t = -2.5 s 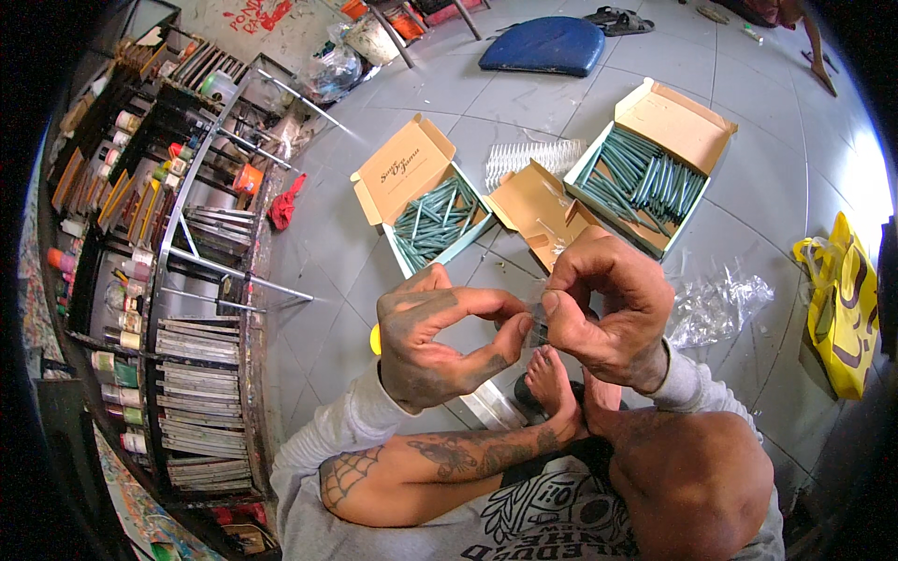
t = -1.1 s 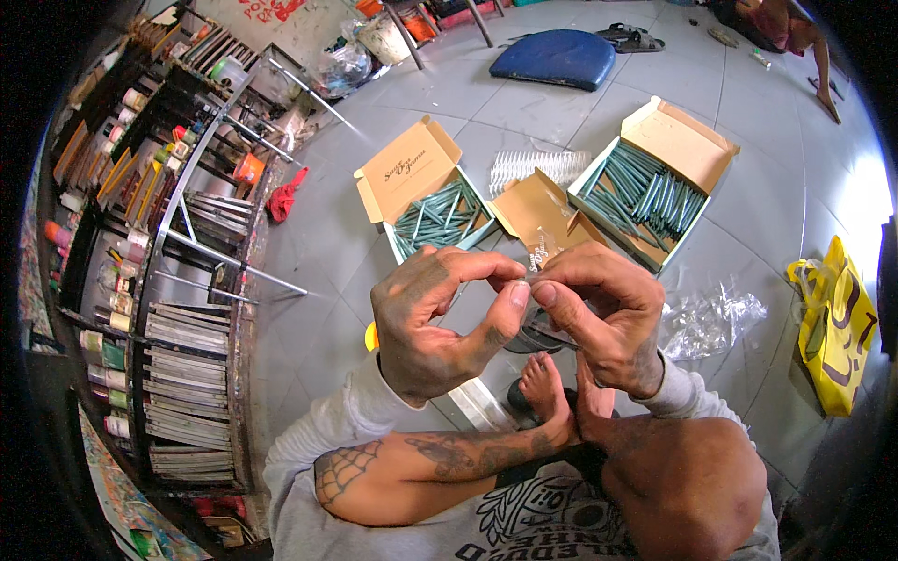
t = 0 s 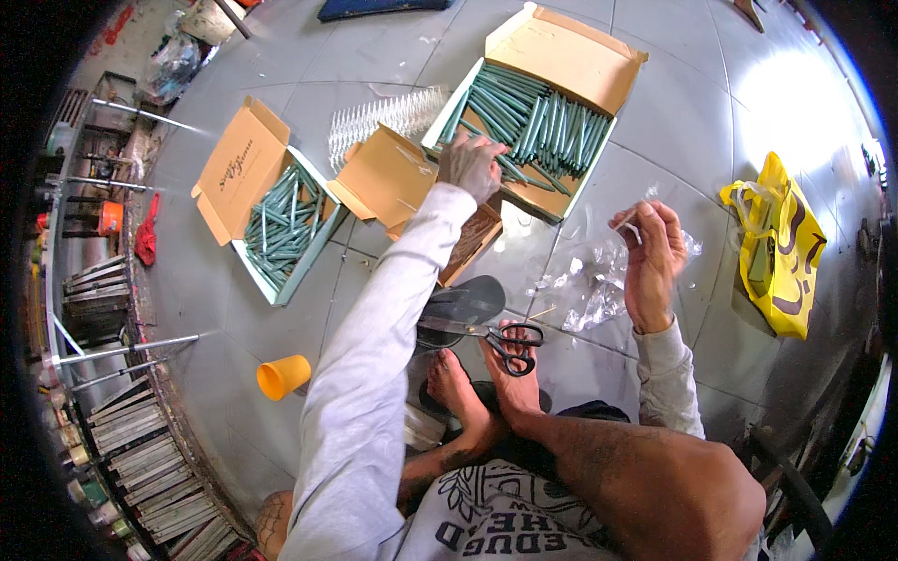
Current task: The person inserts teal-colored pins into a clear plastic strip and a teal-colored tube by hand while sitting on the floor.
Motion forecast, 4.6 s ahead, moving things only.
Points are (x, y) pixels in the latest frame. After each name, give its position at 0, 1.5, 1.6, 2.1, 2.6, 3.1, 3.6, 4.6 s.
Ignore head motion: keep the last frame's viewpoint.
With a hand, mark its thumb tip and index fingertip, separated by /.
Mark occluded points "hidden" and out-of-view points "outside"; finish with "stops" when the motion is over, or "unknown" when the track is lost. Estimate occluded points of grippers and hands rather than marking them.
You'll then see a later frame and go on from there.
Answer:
teal pen: hidden (523, 259) (518, 250) (467, 271) (500, 309) (504, 346) (437, 357) (426, 415)
small clear plastic transfer strip: (634, 210) (650, 181) (629, 186) (597, 259) (539, 236) (499, 282) (467, 272) (410, 396)
left hand: (494, 165)/(502, 157) (548, 273)/(556, 247) (548, 271)/(556, 244) (407, 265)/(429, 211) (463, 318)/(451, 272) (442, 538)/(424, 521) (423, 478)/(371, 428) (370, 408)/(393, 361)
right hand: (647, 214)/(640, 206) (638, 209)/(643, 198) (628, 213)/(624, 208) (580, 266)/(591, 265) (537, 258)/(537, 252) (504, 299)/(511, 294) (465, 304)/(478, 282) (428, 407)/(422, 398)

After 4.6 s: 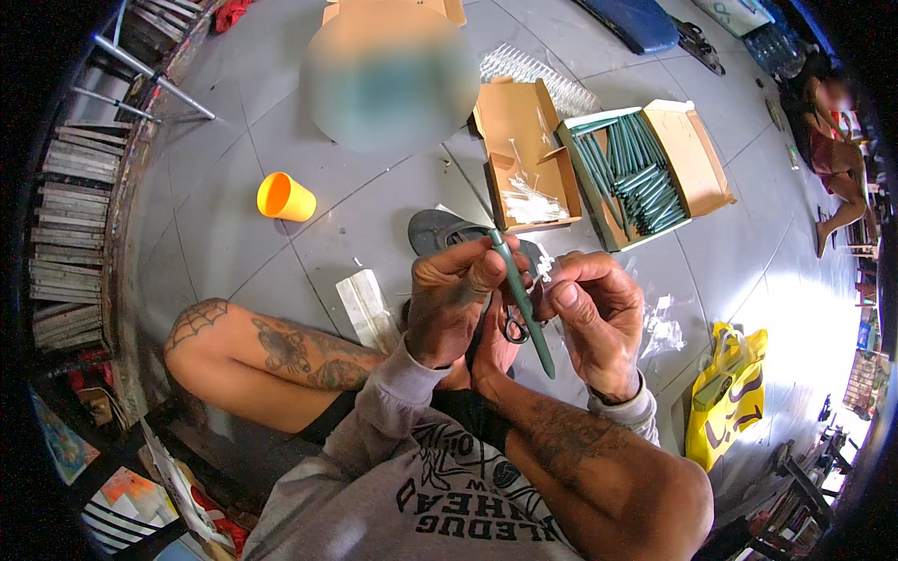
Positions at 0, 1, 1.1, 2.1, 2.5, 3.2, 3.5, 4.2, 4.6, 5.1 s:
teal pen: (522, 302) (477, 291) (477, 291) (468, 303) (469, 305) stops
small clear plastic transfer strip: (544, 271) (477, 297) (477, 298) (468, 306) stops
left hand: (488, 260)/(511, 239) (437, 272)/(445, 242) (437, 274)/(446, 243) (423, 289)/(444, 261) (427, 286)/(447, 257) (426, 281)/(443, 260) (425, 285)/(442, 263) (435, 292)/(443, 263) (438, 290)/(443, 263) (432, 285)/(432, 258)
right hand: (559, 288)/(551, 280) (497, 314)/(494, 305) (497, 313)/(494, 305) (488, 315)/(485, 313) (491, 317)/(488, 314) (490, 322)/(489, 321) stops

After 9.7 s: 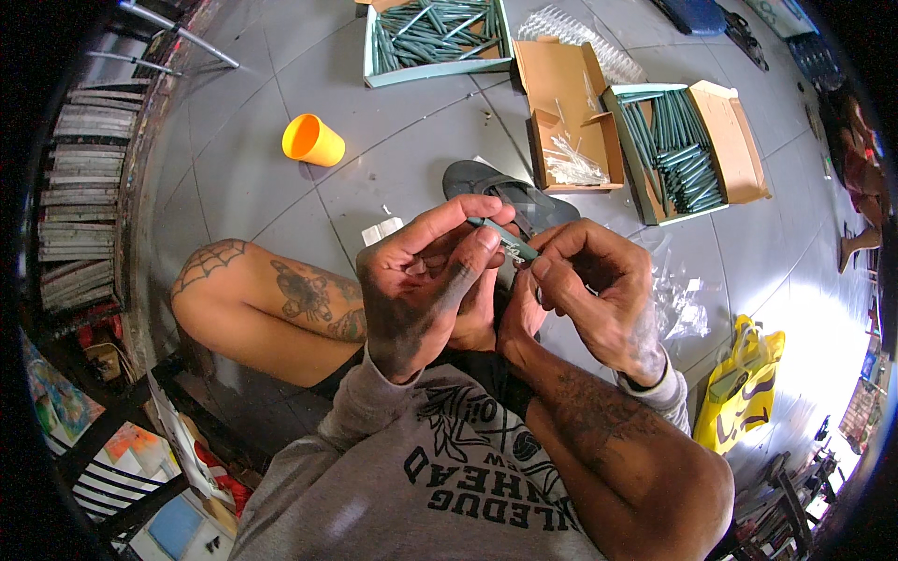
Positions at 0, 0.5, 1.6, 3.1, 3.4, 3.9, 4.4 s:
teal pen: (528, 252) (528, 252) (532, 242) (548, 205) (546, 204) (544, 200) (543, 194)
small clear plastic transfer strip: (518, 255) (519, 251) (528, 240) (548, 207) (549, 211) (547, 207) (546, 200)
left hand: (486, 233)/(492, 201) (486, 234)/(490, 199) (506, 232)/(491, 175) (544, 189)/(543, 163) (539, 183)/(539, 163) (539, 177)/(535, 154) (541, 169)/(535, 146)
right hand: (541, 272)/(546, 273) (549, 267)/(553, 271) (548, 254)/(553, 262) (566, 222)/(560, 222) (568, 230)/(560, 230) stops

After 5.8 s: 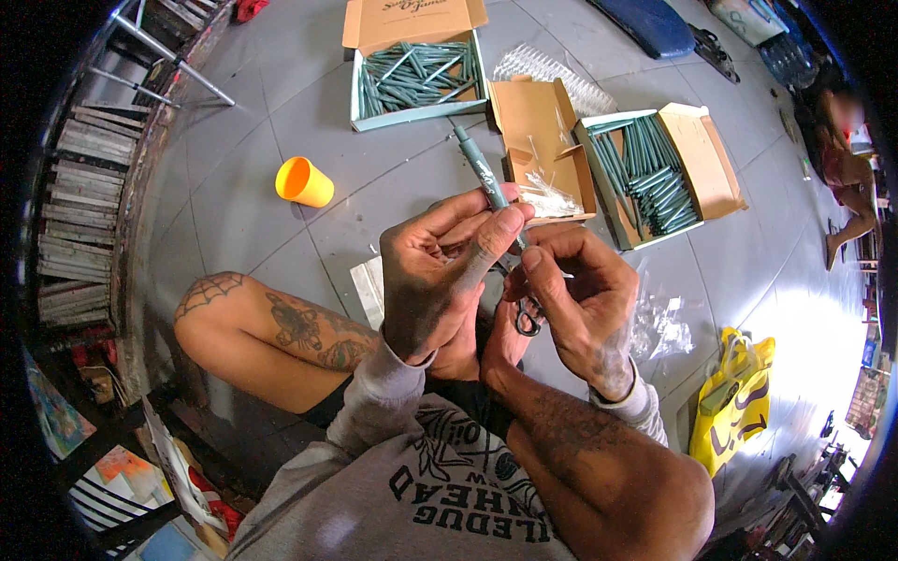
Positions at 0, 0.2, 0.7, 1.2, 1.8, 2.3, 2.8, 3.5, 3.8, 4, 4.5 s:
teal pen: (501, 208) (502, 208) (499, 201) (496, 197) (489, 187) (490, 185) (488, 185) (484, 178) (483, 177) (482, 177) (482, 169)
small clear plastic transfer strip: (505, 217) (506, 218) (506, 217) (504, 214) (500, 207) (500, 206) (498, 205) (496, 202) (495, 200) stops
left hand: (512, 215)/(513, 188) (511, 221)/(510, 192) (508, 213)/(506, 188) (504, 201)/(504, 180) (496, 188)/(496, 168) (498, 187)/(496, 166) (492, 182)/(492, 165) (486, 176)/(486, 156) (485, 172)/(487, 154) (482, 171)/(485, 152) (484, 163)/(486, 145)
right hand: (533, 258)/(530, 255) (531, 257)/(529, 255) (530, 268)/(530, 260) (527, 264)/(531, 261) (529, 265)/(532, 263) (530, 265)/(534, 264) (532, 264)/(537, 268) stops

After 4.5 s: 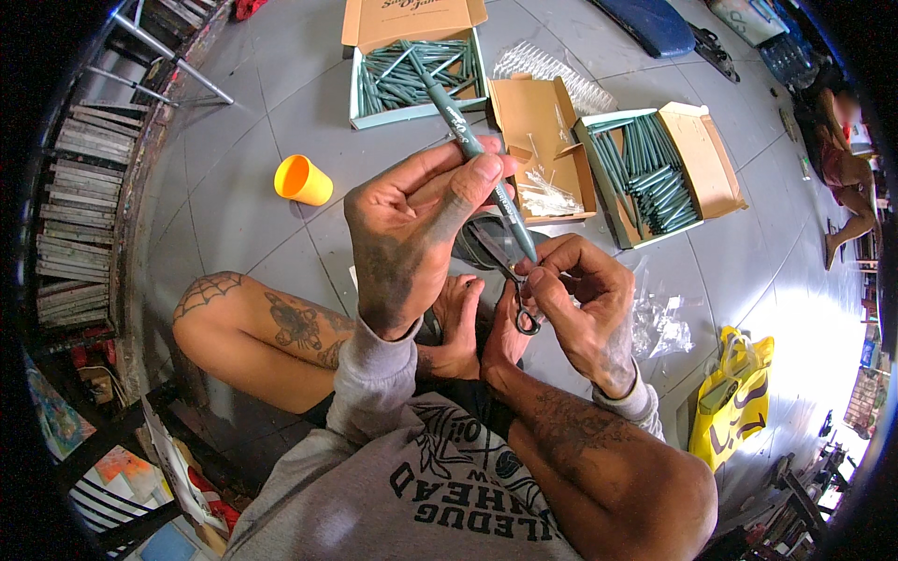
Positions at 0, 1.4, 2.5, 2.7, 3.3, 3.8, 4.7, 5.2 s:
teal pen: (484, 168) (559, 176) (636, 204) (612, 206) (613, 201) (583, 228) (577, 257) (584, 258)
left hand: (486, 162)/(488, 143) (567, 192)/(569, 154) (645, 259)/(642, 212) (620, 220)/(614, 204) (628, 194)/(619, 195) (617, 90)/(618, 152) (560, 195)/(582, 211) (572, 247)/(575, 220)
right hand: (540, 274)/(537, 274) (592, 250)/(577, 212) (606, 281)/(587, 251) (585, 280)/(568, 256) (589, 267)/(592, 229) (574, 287)/(548, 266) (571, 279)/(563, 292) (581, 282)/(594, 273)

